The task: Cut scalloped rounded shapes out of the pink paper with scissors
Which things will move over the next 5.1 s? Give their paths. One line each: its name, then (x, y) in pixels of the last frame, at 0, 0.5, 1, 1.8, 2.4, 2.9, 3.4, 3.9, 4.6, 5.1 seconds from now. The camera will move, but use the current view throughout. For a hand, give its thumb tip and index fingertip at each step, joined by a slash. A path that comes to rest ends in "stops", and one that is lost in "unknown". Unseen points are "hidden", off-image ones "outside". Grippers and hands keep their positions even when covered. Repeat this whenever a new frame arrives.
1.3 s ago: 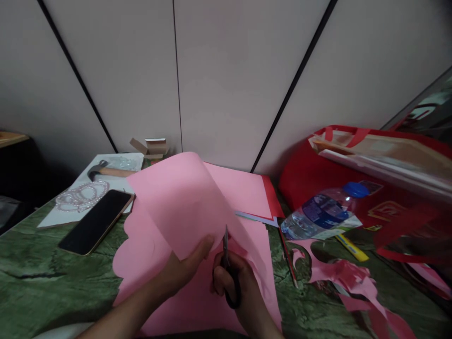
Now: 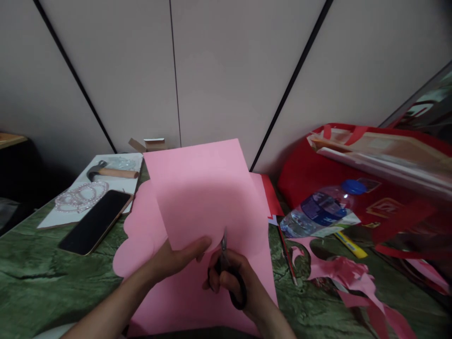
pink paper sheet: (206, 198) (214, 200) (211, 199) (211, 200) (212, 200) (214, 200) (214, 203) (216, 219) (218, 216) (218, 215)
left hand: (209, 239)/(200, 254) (210, 240)/(197, 259) (217, 244)/(210, 264) (214, 244)/(204, 264) (214, 243)/(202, 265) (214, 242)/(201, 262) (212, 241)/(198, 260) (212, 238)/(206, 255) (215, 243)/(208, 257) (213, 241)/(202, 256)
right hand: (221, 277)/(211, 269) (217, 271)/(213, 263) (216, 266)/(215, 265) (215, 266)/(214, 267) (215, 265)/(218, 267) (216, 265)/(219, 268) (217, 267)/(219, 269) (214, 265)/(215, 270) stops

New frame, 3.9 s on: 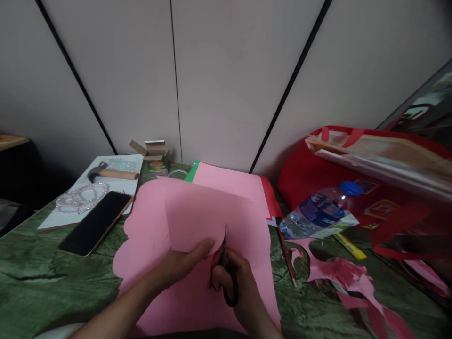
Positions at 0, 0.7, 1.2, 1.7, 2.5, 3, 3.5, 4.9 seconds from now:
pink paper sheet: (215, 220) (218, 217) (218, 216) (219, 217) (222, 219) (226, 222) (225, 213) (224, 221)
left hand: (212, 238)/(206, 255) (215, 243)/(207, 258) (213, 242)/(202, 257) (210, 242)/(203, 251) (209, 238)/(202, 250) (215, 244)/(214, 254) (215, 246)/(218, 241) (216, 248)/(214, 257)
right hand: (213, 266)/(215, 271) (212, 267)/(216, 268) (213, 265)/(217, 268) (214, 269)/(218, 271) (214, 267)/(217, 274) (210, 270)/(213, 260) (210, 271)/(218, 264) (212, 268)/(219, 268)

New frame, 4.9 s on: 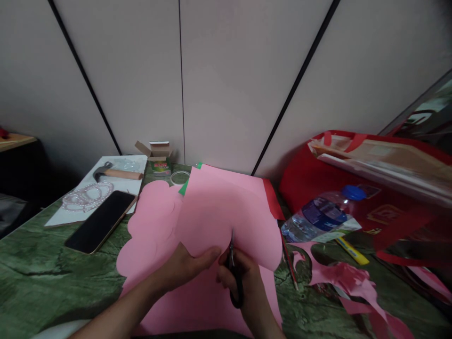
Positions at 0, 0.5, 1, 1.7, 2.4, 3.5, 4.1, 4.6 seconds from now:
pink paper sheet: (227, 221) (228, 223) (229, 227) (243, 215) (243, 214) (244, 216) (247, 217) (251, 218)
left hand: (220, 248)/(218, 257) (216, 248)/(215, 253) (213, 243)/(214, 233) (220, 249)/(218, 254) (219, 249)/(220, 236) (219, 251)/(220, 262) (219, 252)/(219, 268) (217, 251)/(219, 258)

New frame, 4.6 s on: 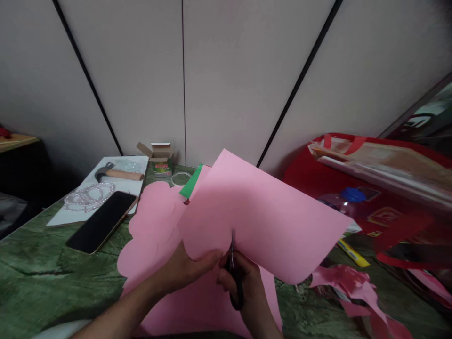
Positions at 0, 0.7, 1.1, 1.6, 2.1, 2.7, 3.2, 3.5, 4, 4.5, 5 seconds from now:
black-handled scissors: (234, 267) (234, 267) (234, 268) (232, 271) (221, 282) (235, 265) (237, 266) stops
pink paper sheet: (252, 219) (257, 221) (261, 225) (254, 220) (230, 224) (233, 212) (238, 215) stops
left hand: (218, 251)/(220, 259) (216, 250)/(210, 255) (213, 249)/(208, 249) (212, 240)/(218, 241) (205, 251)/(214, 231) (219, 239)/(220, 248) (218, 242)/(220, 240) (218, 244)/(221, 243) (219, 244)/(220, 249) (220, 246)/(224, 251) (218, 246)/(221, 249)
right hand: (217, 272)/(222, 273) (216, 271)/(222, 272) (217, 272)/(222, 273) (212, 282)/(220, 282) (214, 301)/(202, 305) (223, 267)/(220, 267) (222, 271)/(222, 266) (225, 273)/(224, 265) (225, 274)/(224, 266) (226, 274)/(227, 262) (225, 272)/(225, 265)

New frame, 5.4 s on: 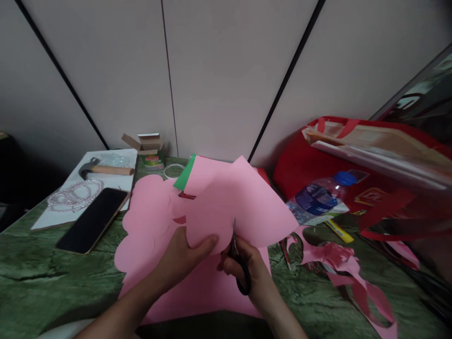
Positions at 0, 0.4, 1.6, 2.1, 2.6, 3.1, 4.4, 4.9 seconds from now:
pink paper sheet: (237, 207) (238, 208) (239, 210) (238, 211) (236, 212) (234, 214) hidden (226, 222)
left hand: (215, 237)/(217, 242) (216, 236)/(213, 242) (214, 232)/(213, 249) (213, 232)/(204, 249) stops

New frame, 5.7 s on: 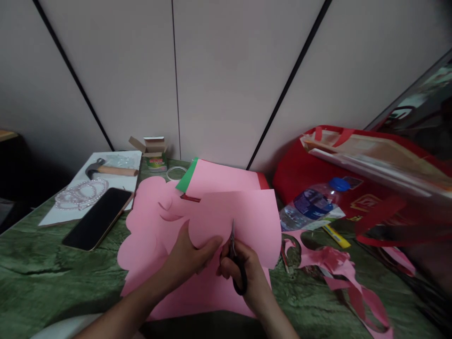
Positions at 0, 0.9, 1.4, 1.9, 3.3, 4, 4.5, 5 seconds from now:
left hand: (222, 237)/(212, 253) (221, 238)/(208, 260) (217, 236)/(208, 260) (216, 230)/(209, 264) (223, 238)/(215, 262) (221, 239)/(213, 267) stops

